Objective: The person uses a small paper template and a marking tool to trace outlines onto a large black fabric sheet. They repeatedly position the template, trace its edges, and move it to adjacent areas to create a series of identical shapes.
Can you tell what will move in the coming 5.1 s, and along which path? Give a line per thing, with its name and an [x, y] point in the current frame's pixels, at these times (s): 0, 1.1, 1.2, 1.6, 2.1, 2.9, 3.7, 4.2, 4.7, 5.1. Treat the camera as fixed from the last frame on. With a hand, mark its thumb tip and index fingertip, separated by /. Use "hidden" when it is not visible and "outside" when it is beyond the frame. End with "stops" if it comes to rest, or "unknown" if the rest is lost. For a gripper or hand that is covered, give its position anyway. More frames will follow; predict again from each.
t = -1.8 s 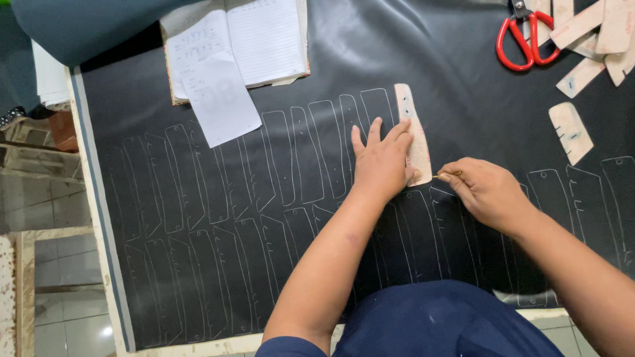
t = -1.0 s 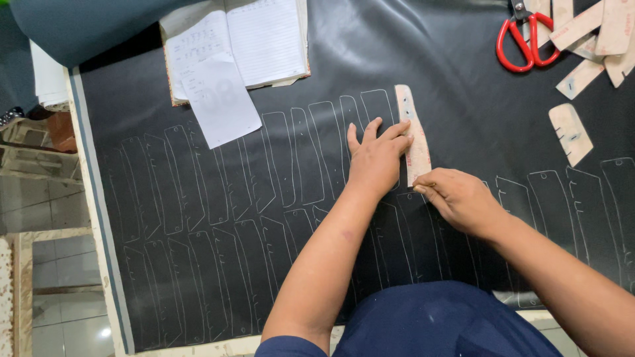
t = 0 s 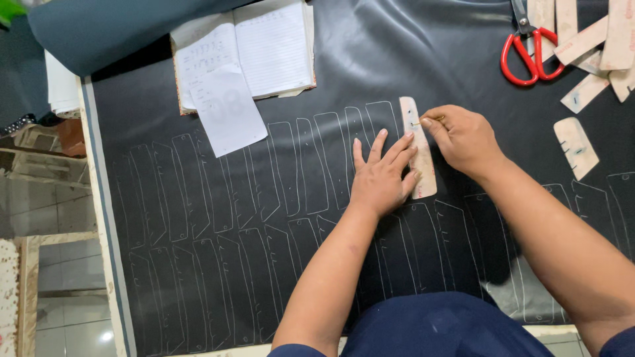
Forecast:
tapered beige tracing template: [420, 148] [440, 108] [447, 132] [447, 141] [447, 141] [439, 141] [437, 141] [438, 141] [437, 140] [436, 136]
thin gold marking pen: [424, 121] hidden hidden hidden hidden hidden hidden hidden [471, 143] [430, 143]
left hand: [418, 174]/[414, 148] [419, 174]/[403, 135] [417, 173]/[407, 137] [422, 178]/[414, 142] [419, 178]/[415, 143] [438, 184]/[428, 142] [439, 183]/[428, 143] [439, 184]/[428, 145] [441, 182]/[443, 162] [449, 182]/[434, 150]
right hand: [427, 121]/[426, 117] [463, 118]/[458, 112] [474, 128]/[459, 121] [487, 109]/[495, 84] [493, 95]/[494, 70] [454, 165]/[452, 138] [453, 165]/[451, 138] [453, 165]/[451, 137] [458, 148]/[457, 128] [433, 141]/[437, 139]

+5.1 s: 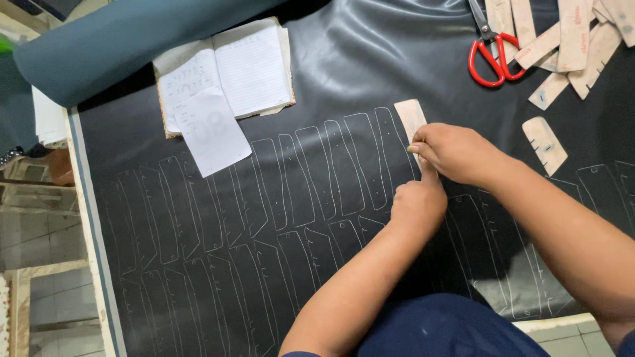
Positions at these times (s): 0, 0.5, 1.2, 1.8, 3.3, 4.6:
thin gold marking pen: [411, 149] [404, 113] [424, 95] [449, 185] [448, 164] hidden
left hand: [434, 186]/[417, 156] [425, 183]/[429, 163] [430, 191]/[426, 167] [427, 188]/[421, 153] [423, 179]/[418, 150] [420, 180]/[408, 142]
right hand: [413, 147]/[418, 144] [399, 119]/[405, 116] [423, 92]/[428, 89] [451, 187]/[453, 183] [443, 162]/[442, 161] [519, 164]/[526, 145]

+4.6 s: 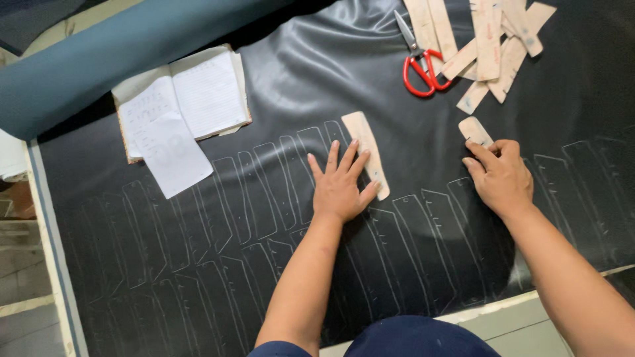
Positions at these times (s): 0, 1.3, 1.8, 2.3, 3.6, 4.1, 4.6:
tapered beige tracing template: [367, 155] [352, 170] [342, 181] [345, 171] [346, 147] [341, 148] [388, 148]
thin gold marking pen: hidden hidden hidden hidden [369, 152] [393, 158] [419, 164]
short notched beige template: [478, 138] [490, 133] stops
left hand: [379, 185]/[366, 151] [359, 195]/[347, 164] [348, 207]/[336, 175] [394, 192]/[379, 163] [378, 206]/[366, 177] [354, 199]/[336, 180] [384, 188]/[374, 159]

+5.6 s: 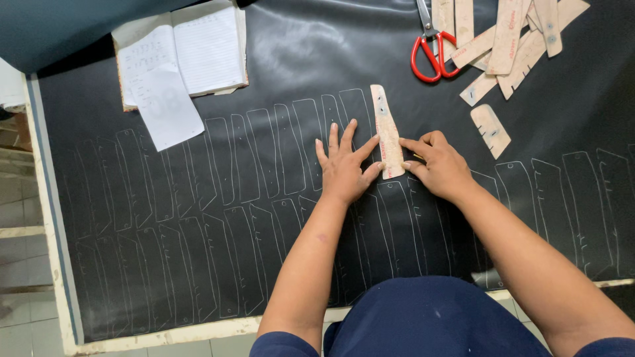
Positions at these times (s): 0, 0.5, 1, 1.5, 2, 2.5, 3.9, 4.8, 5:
thin gold marking pen: [418, 156] [418, 157] [417, 156] [383, 149] [377, 163] [374, 84] [412, 174] [401, 109] [402, 110]
left hand: [383, 167]/[378, 139] [383, 167]/[377, 142] [383, 168]/[380, 143] [422, 181]/[415, 164] [430, 189]/[430, 169] [407, 155]/[402, 147] [391, 167]/[388, 144] [389, 161]/[388, 148] [389, 163]/[389, 149]
right hand: [407, 167]/[403, 141] [406, 167]/[403, 141] [406, 168]/[403, 143] [383, 148]/[389, 149] [374, 166]/[380, 164] [369, 84]/[375, 80] [407, 179]/[407, 176] [401, 110]/[399, 106] [398, 111]/[397, 106]

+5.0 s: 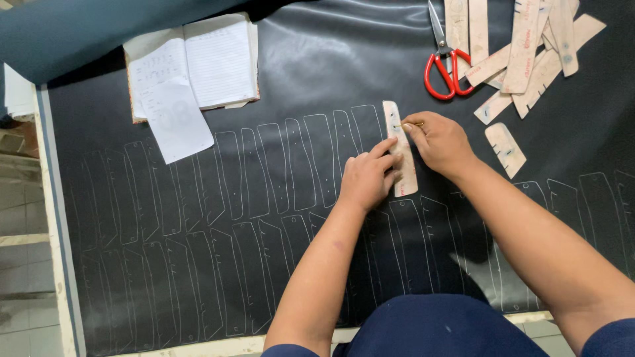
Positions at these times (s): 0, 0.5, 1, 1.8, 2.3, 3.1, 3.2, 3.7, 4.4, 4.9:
tapered beige tracing template: [401, 149] [400, 149] [396, 151] [396, 158] [393, 158] [385, 144] [416, 162] [417, 143] stops
thin gold marking pen: [412, 124] [406, 113] hidden hidden hidden hidden hidden [440, 154] [443, 161] [442, 161]
red-handled scissors: [446, 60] [446, 60] [440, 61] [359, 61] stops
beige strip with red writing: [488, 67] [488, 67] [488, 67] [362, 10] [365, 14] stops
straight beige strip with blue mark: [478, 27] [478, 27] [478, 27] [429, 0] [421, 9] stops
curved beige strip: [456, 25] [456, 25] [456, 25] outside [521, 2] stops
wide notched strip with red writing: [522, 43] [522, 43] [522, 43] [472, 27] outside [543, 12] stops
long notched beige template: [548, 68] [548, 68] [548, 68] [548, 68] [574, 49] [589, 53] stops
beige strip with blue slot and red lettering: [493, 107] [493, 107] [493, 107] [493, 107] [489, 113] [531, 64] stops
left hand: [398, 176]/[398, 163] [400, 174]/[398, 162] [415, 187]/[394, 156] [415, 195]/[393, 165] [413, 193]/[391, 162] [383, 173]/[372, 163] [387, 167]/[386, 161] [418, 185]/[405, 142] [415, 183]/[406, 147] [414, 181]/[404, 144]
right hand: [408, 125]/[407, 120] [403, 115]/[404, 111] [435, 96]/[455, 78] [387, 80]/[389, 69] [474, 105]/[481, 73] [451, 144]/[448, 146] [444, 153]/[431, 166] [425, 159]/[434, 148] [430, 171]/[428, 146] [428, 170]/[426, 145]

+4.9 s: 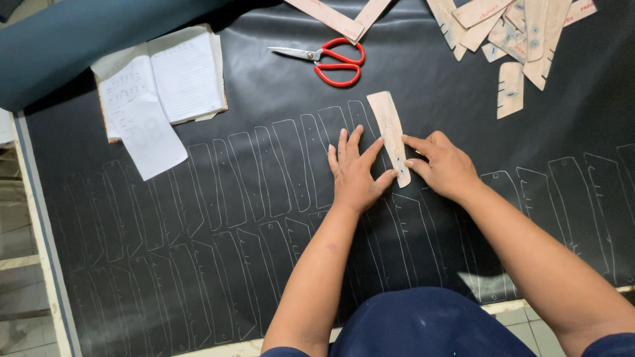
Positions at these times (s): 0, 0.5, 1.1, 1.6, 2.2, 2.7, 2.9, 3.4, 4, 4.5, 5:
thin gold marking pen: [421, 154] [421, 153] [421, 153] [403, 141] [380, 125] [376, 89] [379, 88] [401, 88] [423, 179] [414, 185] [413, 152]
left hand: [395, 176]/[381, 140] [394, 176]/[381, 141] [395, 176]/[382, 141] [410, 172]/[393, 145] [414, 170]/[407, 163] [407, 162]/[404, 154] [407, 162]/[405, 153] [398, 166]/[400, 140] [400, 176]/[395, 145] [388, 162]/[393, 146] [395, 160]/[393, 146]
right hand: [408, 164]/[405, 139] [408, 164]/[404, 139] [409, 165]/[405, 140] [400, 126]/[399, 123] [379, 125]/[384, 121] [374, 88]/[376, 86] [377, 87]/[379, 85] [399, 89]/[402, 87] [420, 182]/[421, 179] [407, 188]/[409, 183] [410, 150]/[411, 147]

